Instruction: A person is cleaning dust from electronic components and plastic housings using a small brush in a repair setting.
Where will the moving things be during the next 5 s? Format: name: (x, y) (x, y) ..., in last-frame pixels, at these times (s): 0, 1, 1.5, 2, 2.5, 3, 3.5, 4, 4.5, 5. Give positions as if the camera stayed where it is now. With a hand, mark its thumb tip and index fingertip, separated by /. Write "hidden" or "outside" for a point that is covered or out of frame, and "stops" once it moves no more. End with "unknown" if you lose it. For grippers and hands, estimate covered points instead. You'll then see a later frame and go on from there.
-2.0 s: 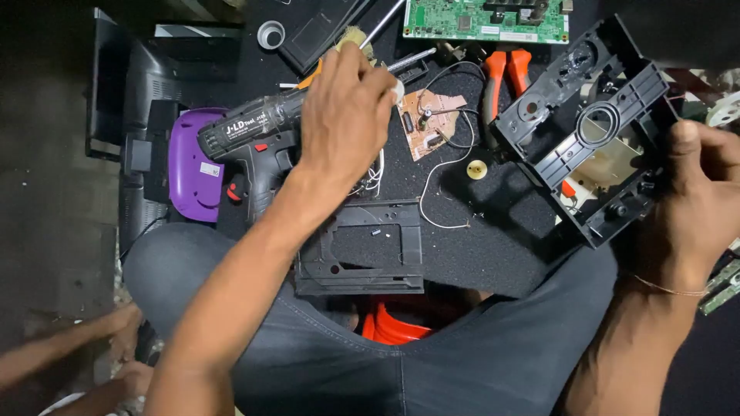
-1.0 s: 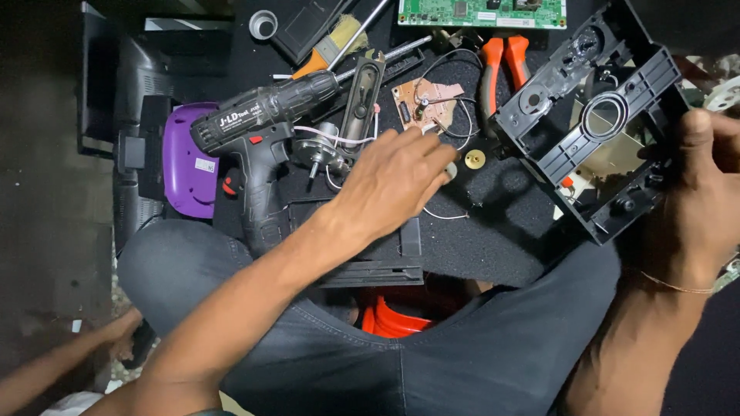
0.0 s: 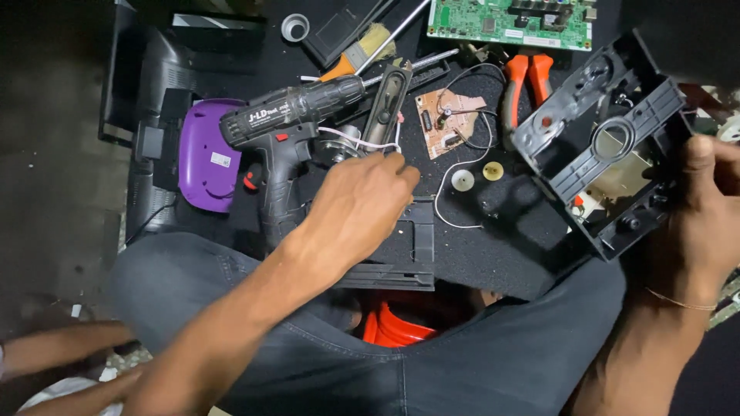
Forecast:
black plastic drive chassis: (608, 141) (549, 167) (512, 168) (494, 135) (512, 104) (512, 105) (520, 107) (513, 108) stops
orange-handled paintbrush: (356, 55) (356, 55) (356, 55) (361, 59) (295, 19) (440, 86) (441, 133) (450, 105) (447, 89) (430, 83)
left hand: (398, 189)/(396, 196) (205, 128)/(197, 112) (326, 47)/(308, 58) (343, 79)/(319, 71) (296, 9)/outside (434, 112)/(433, 83) (457, 134)/(423, 143) (461, 107)/(439, 117) (448, 91)/(429, 111) (435, 81)/(414, 97)
right hand: (699, 142)/(695, 144) (641, 142)/(630, 127) (597, 130)/(602, 133) (579, 82)/(586, 84) (611, 58)/(615, 63) (602, 54)/(604, 64) (609, 56)/(609, 71) (604, 55)/(601, 68) (608, 58)/(610, 68) (604, 57)/(603, 71)

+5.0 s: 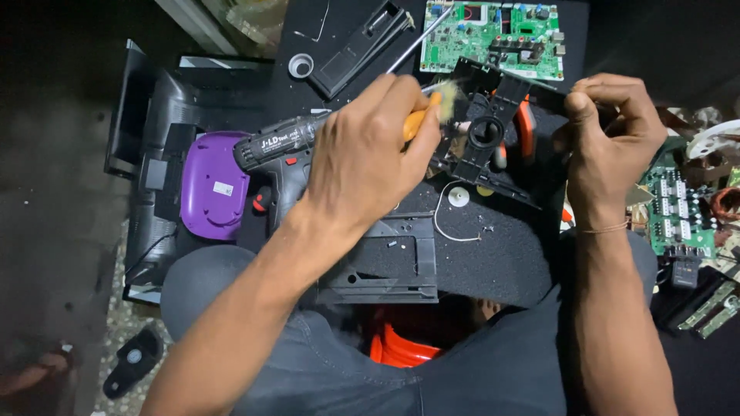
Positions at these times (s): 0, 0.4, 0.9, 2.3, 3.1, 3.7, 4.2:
orange-handled paintbrush: (427, 112) (439, 144) (426, 145) (461, 165) (482, 136) (485, 117) (489, 128)
left hand: (432, 109)/(414, 124) (445, 138)/(431, 158) (436, 137)/(417, 151) (473, 158)/(449, 168) (488, 163)/(465, 159) (481, 139)/(454, 152) (483, 147)/(462, 155)

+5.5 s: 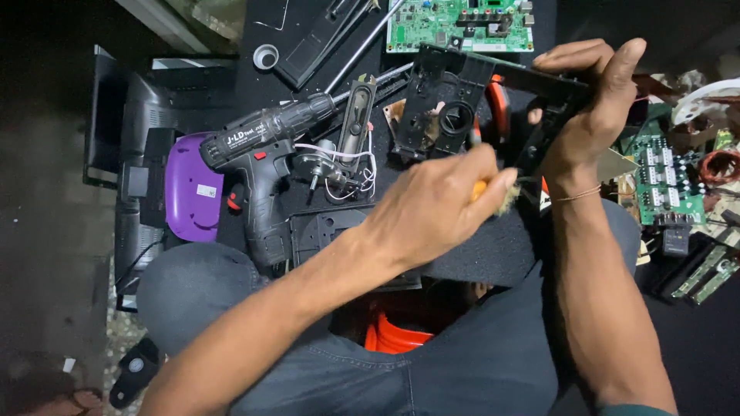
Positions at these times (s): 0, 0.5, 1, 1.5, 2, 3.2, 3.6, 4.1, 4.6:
orange-handled paintbrush: (490, 192) (479, 177) (490, 185) (488, 156) (491, 178) (507, 172) (509, 170) (516, 162) (507, 165)
left hand: (510, 183)/(482, 193) (499, 174)/(477, 175) (519, 184)/(487, 193) (510, 153)/(483, 159) (512, 162)/(487, 174) (524, 184)/(513, 174) (517, 181)/(515, 169) (530, 172)/(526, 153) (516, 167)/(504, 171)
right hand: (639, 55)/(545, 71) (624, 55)/(541, 73) (627, 58)/(548, 73) (623, 57)/(544, 74) (621, 58)/(543, 77) (631, 58)/(539, 77) stops

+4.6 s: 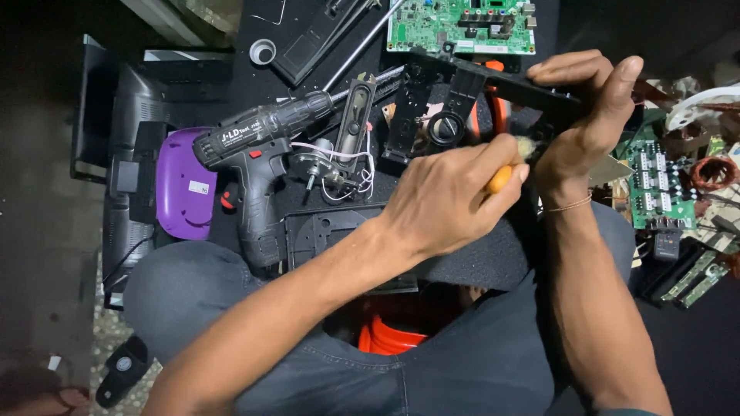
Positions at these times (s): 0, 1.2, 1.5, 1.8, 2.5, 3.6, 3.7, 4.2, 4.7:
orange-handled paintbrush: (508, 169) (521, 159) (524, 162) (494, 141) (362, 99) (377, 100) (388, 104) (386, 104) (374, 119)
left hand: (517, 171)/(504, 175) (534, 179)/(539, 157) (527, 173)/(533, 154) (509, 142)/(493, 131) (380, 93)/(380, 97) (392, 95)/(382, 100) (404, 105)/(395, 101) (398, 106)/(390, 114) (390, 109)/(380, 130)
right hand: (636, 69)/(543, 83) (635, 74)/(538, 88) (634, 73)/(537, 85) (628, 68)/(541, 84) (594, 59)/(537, 82) (589, 55)/(544, 84) (586, 58)/(543, 85) (579, 58)/(540, 83) (586, 60)/(544, 86)

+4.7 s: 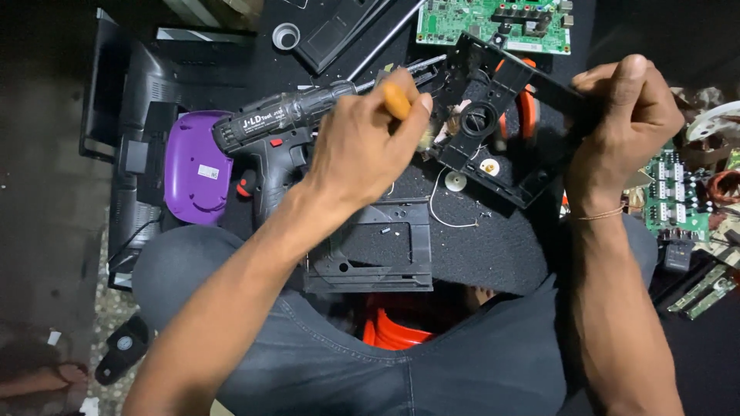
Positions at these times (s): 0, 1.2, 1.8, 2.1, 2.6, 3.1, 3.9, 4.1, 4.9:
orange-handled paintbrush: (407, 113) (421, 102) (455, 151) (443, 119) (453, 134) (441, 116) (443, 141) (453, 155) (452, 130)
left hand: (425, 104)/(411, 124) (454, 100)/(422, 94) (478, 138)/(448, 129) (459, 93)/(429, 100) (469, 135)/(444, 120) (463, 116)/(435, 117) (470, 123)/(433, 119) (485, 153)/(449, 133) (478, 135)/(440, 122)
right hand: (635, 64)/(583, 88) (625, 67)/(581, 90) (622, 69)/(582, 93) (620, 67)/(580, 95) (624, 69)/(581, 96) (625, 70)/(581, 92) (621, 72)/(581, 97) (620, 69)/(578, 89) (609, 69)/(582, 94)

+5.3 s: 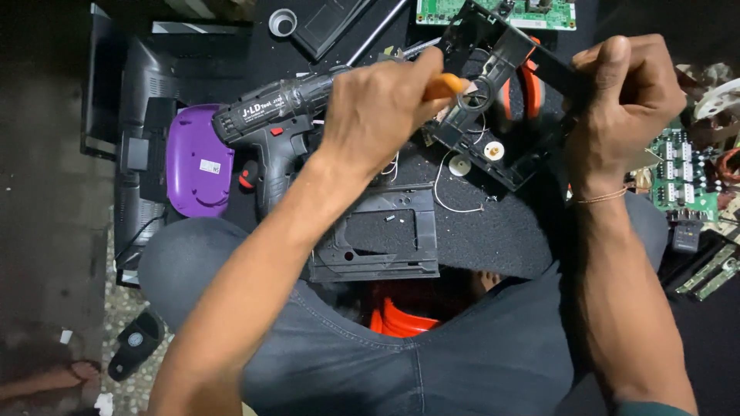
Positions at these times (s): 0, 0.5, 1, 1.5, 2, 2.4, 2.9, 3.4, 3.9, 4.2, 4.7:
orange-handled paintbrush: (442, 87) (430, 87) (440, 98) (425, 118) (409, 104) (479, 187) (485, 161) (495, 160) (504, 156) (490, 168) (426, 92)
left hand: (457, 98)/(428, 81) (464, 79)/(420, 81) (463, 96)/(427, 97) (461, 105)/(435, 118) (427, 93)/(406, 90) (500, 163)/(483, 165) (514, 157)/(488, 163) (536, 160)/(518, 175) (536, 165)/(512, 162) (518, 149)/(493, 155) (455, 93)/(455, 76)
right hand: (615, 41)/(585, 71) (617, 46)/(589, 70) (620, 43)/(593, 71) (622, 40)/(586, 68) (642, 54)/(596, 76) (638, 62)/(599, 79) (643, 62)/(595, 80) (638, 61)/(592, 82) (661, 67)/(588, 76) (654, 62)/(587, 75) (611, 47)/(576, 63)

